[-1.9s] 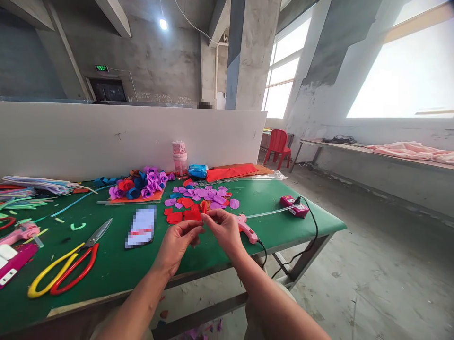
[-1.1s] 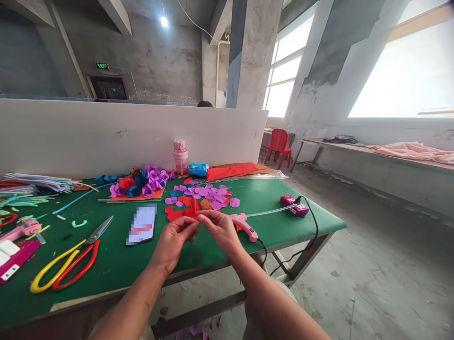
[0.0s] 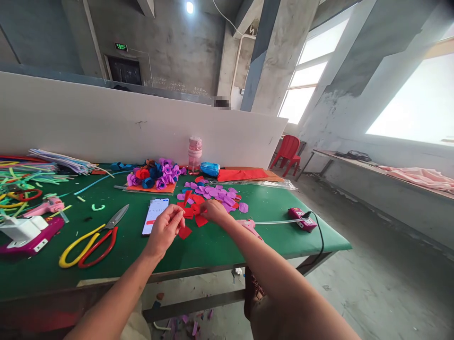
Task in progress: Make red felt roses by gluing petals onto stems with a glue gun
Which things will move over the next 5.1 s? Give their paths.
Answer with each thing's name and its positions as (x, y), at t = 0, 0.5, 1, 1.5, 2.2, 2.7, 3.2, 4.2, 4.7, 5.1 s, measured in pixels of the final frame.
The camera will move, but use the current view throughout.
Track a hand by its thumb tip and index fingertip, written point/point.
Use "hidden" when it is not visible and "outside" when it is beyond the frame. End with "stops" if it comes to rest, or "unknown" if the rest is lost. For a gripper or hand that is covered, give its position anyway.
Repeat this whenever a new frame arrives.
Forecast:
red felt rosebud on stem: (186, 201) (178, 199) (175, 200) (203, 216) hidden hidden hidden hidden hidden hidden
red felt petal: (184, 232) (184, 232) (184, 232) (215, 243) (212, 245) (205, 245) stops
pink hot glue gun: (248, 227) (248, 227) (248, 227) (248, 227) (245, 220) (241, 219) (225, 239) (223, 242) (223, 241) (226, 240)
left hand: (186, 212)/(184, 216) (182, 214)/(180, 216) (178, 213)/(178, 215) (214, 235)/(209, 239) (209, 236)/(206, 240) (203, 239)/(203, 241) stops
right hand: (204, 214)/(201, 213) (206, 222)/(200, 215) (184, 228)/(181, 227) (210, 243)/(206, 230) (252, 227)/(256, 227) (247, 223)/(238, 224) (230, 248)/(229, 255) (228, 251)/(227, 254) (229, 250)/(229, 255) (231, 248)/(235, 255)

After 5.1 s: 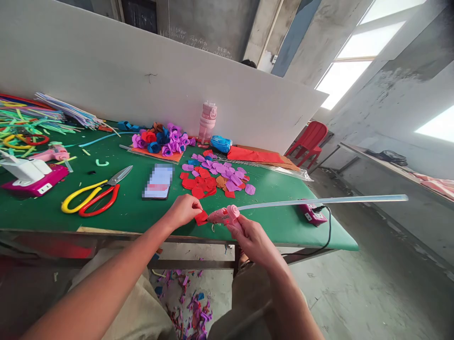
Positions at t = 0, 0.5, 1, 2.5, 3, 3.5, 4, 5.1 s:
red felt petal: (201, 217) (202, 218) (201, 219) (201, 218) (199, 218) (200, 218) (202, 218) (214, 193)
pink hot glue gun: (226, 216) (230, 215) (231, 215) (233, 212) (219, 219) (224, 218) (233, 215) (261, 208)
left hand: (199, 211)/(202, 215) (200, 211)/(202, 215) (200, 212)/(201, 216) (200, 212)/(201, 216) (199, 211)/(202, 216) (200, 211)/(202, 216) (201, 211)/(202, 216) (208, 193)/(206, 195)
right hand: (230, 225)/(233, 233) (233, 224)/(236, 232) (234, 224)/(234, 232) (238, 222)/(239, 230) (223, 229)/(226, 237) (228, 227)/(230, 235) (237, 224)/(237, 233) (219, 196)/(216, 206)

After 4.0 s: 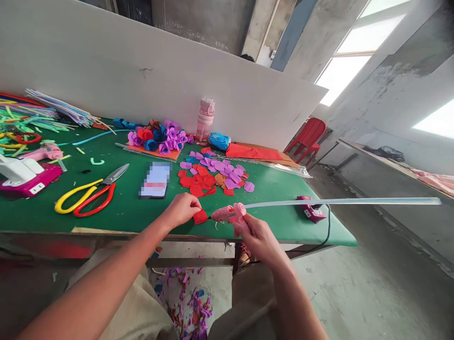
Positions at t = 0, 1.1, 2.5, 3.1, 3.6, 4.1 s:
red felt rosebud on stem: hidden (204, 175) (219, 178) (218, 178) (218, 178) (221, 181)
red felt petal: (200, 216) (212, 192) (227, 181) stops
pink hot glue gun: (232, 213) (260, 205) stops
left hand: (199, 209)/(201, 214) (206, 191)/(204, 193) (218, 195)/(215, 197) (220, 195)/(216, 198) (220, 195)/(216, 197) (222, 197)/(218, 200)
right hand: (236, 222)/(236, 231) (217, 194)/(214, 204) (234, 188)/(239, 197) (232, 187)/(237, 199) (233, 188)/(237, 199) (230, 188)/(233, 199)

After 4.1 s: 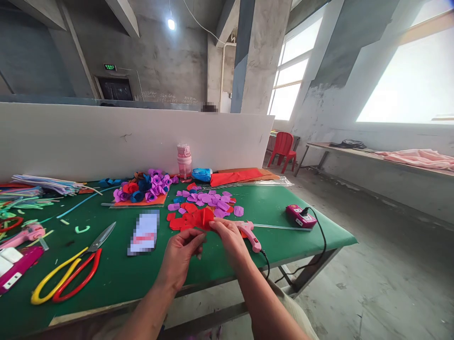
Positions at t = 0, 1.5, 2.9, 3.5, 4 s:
left hand: (206, 234)/(205, 238) (206, 234)/(206, 239) (207, 235)/(207, 239) (194, 230)/(196, 229) (198, 232)/(200, 231)
right hand: (212, 223)/(218, 234) (204, 234)/(197, 230) (204, 233)/(201, 230) (200, 239)/(198, 227) (200, 236)/(202, 224)

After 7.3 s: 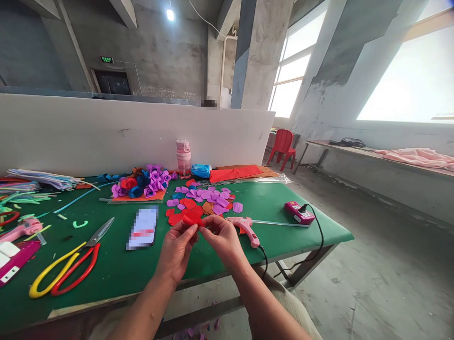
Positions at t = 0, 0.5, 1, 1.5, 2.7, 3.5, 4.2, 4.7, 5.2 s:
red felt petal: (194, 215) (196, 216) (196, 215) (196, 214) (194, 215) (185, 219) (191, 215) stops
left hand: (197, 225)/(196, 220) (199, 226)/(198, 221) (198, 225)/(196, 222) (197, 225)/(195, 222) (196, 227)/(197, 225) (193, 229)/(192, 233) (193, 231)/(195, 226) (190, 227)/(190, 229) (191, 232)/(193, 233)
right hand: (201, 229)/(200, 227) (201, 228)/(201, 226) (200, 228)/(202, 227) (201, 226)/(202, 228) (198, 228)/(199, 234) (195, 236)/(196, 241) (197, 235)/(197, 238) (193, 234)/(192, 240) (194, 238)/(192, 244)

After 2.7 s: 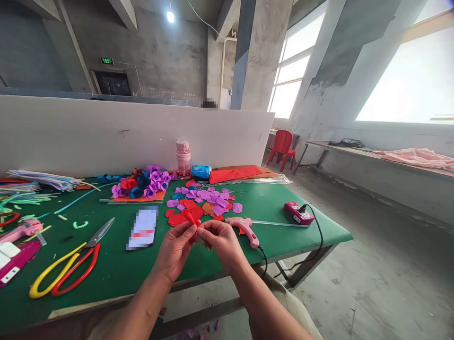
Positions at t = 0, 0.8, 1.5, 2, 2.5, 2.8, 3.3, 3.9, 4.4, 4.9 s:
red felt petal: (194, 215) (185, 219) (191, 215) (188, 214) stops
left hand: (196, 227)/(197, 225) (193, 229)/(192, 234) (193, 231)/(195, 226) (190, 227)/(190, 229) (191, 232)/(193, 234) (191, 232)/(193, 233) (190, 232)/(192, 234) (188, 230)/(192, 231) (190, 230)/(192, 233) (185, 227)/(190, 228)
right hand: (198, 229)/(199, 234) (195, 236)/(196, 241) (197, 235)/(197, 239) (193, 234)/(192, 241) (194, 239)/(192, 244) (194, 239)/(192, 245) (195, 238)/(193, 244) (195, 238)/(192, 246) (194, 241)/(192, 247) (195, 236)/(191, 244)

